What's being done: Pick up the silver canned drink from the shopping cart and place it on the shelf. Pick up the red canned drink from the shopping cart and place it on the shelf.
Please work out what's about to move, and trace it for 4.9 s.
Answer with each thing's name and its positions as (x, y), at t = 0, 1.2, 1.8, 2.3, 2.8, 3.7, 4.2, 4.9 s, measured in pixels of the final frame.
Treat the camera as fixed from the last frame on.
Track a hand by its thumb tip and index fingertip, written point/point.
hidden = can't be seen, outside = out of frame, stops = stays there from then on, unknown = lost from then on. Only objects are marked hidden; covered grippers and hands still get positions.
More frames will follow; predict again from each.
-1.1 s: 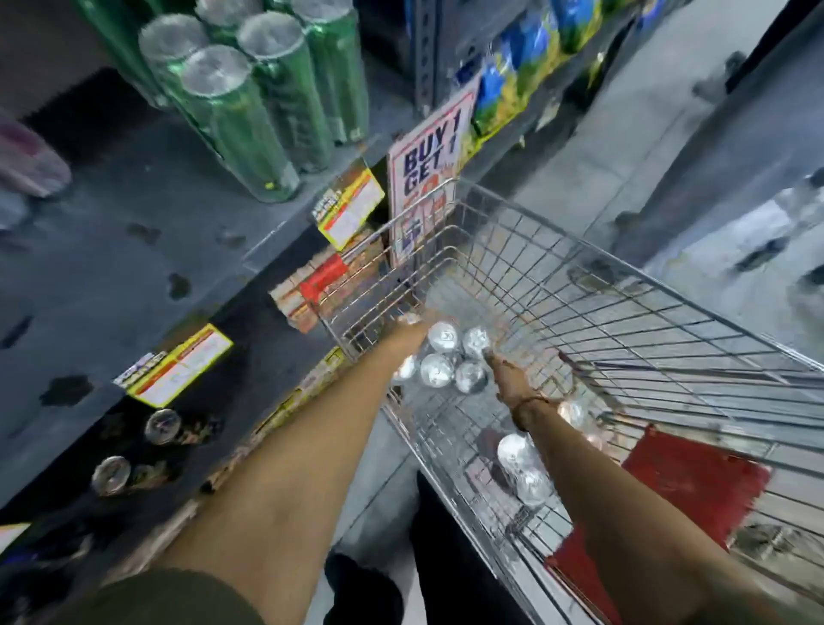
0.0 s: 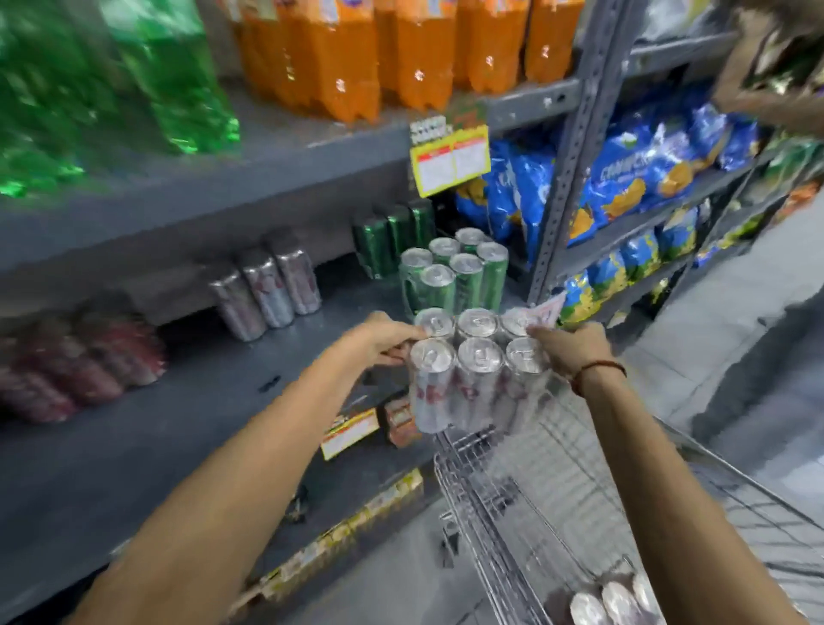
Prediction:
silver Diet Coke can six-pack: (478, 369) (303, 338) stops
red Coca-Cola can six-pack: (615, 604) (615, 604) (627, 613) (624, 621) (602, 502) (197, 462) (67, 443) (87, 442)
left hand: (432, 333)/(412, 339) (424, 370)/(414, 349) (603, 580)/(603, 608) outside (541, 485)/(545, 485) (90, 443)/(85, 458) outside (91, 528)/(48, 504)
right hand: (523, 323)/(544, 339) (491, 382)/(496, 390) (646, 608)/(683, 612) (639, 607)/outside (620, 491)/(654, 519) (223, 396)/(264, 389) (79, 373)/(139, 384) (146, 480)/(172, 425)

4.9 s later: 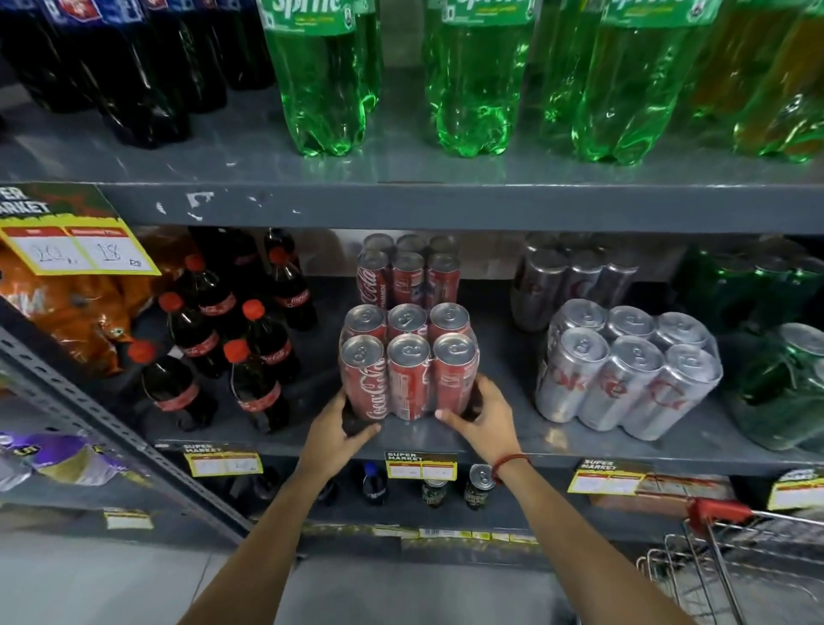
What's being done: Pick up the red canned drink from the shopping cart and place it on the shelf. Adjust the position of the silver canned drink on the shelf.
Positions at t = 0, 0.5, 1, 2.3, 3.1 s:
red Coca-Cola can six-pack: (408, 361) (407, 369) (406, 377) (398, 377) (398, 377)
left hand: (383, 427)/(360, 387) (377, 428)/(355, 387) (377, 437)/(357, 397) (588, 435)/(548, 377) (578, 451)/(544, 394)
right hand: (434, 416)/(459, 379) (430, 425)/(459, 387) (431, 445)/(459, 399) (622, 442)/(661, 403) (629, 451)/(656, 413)

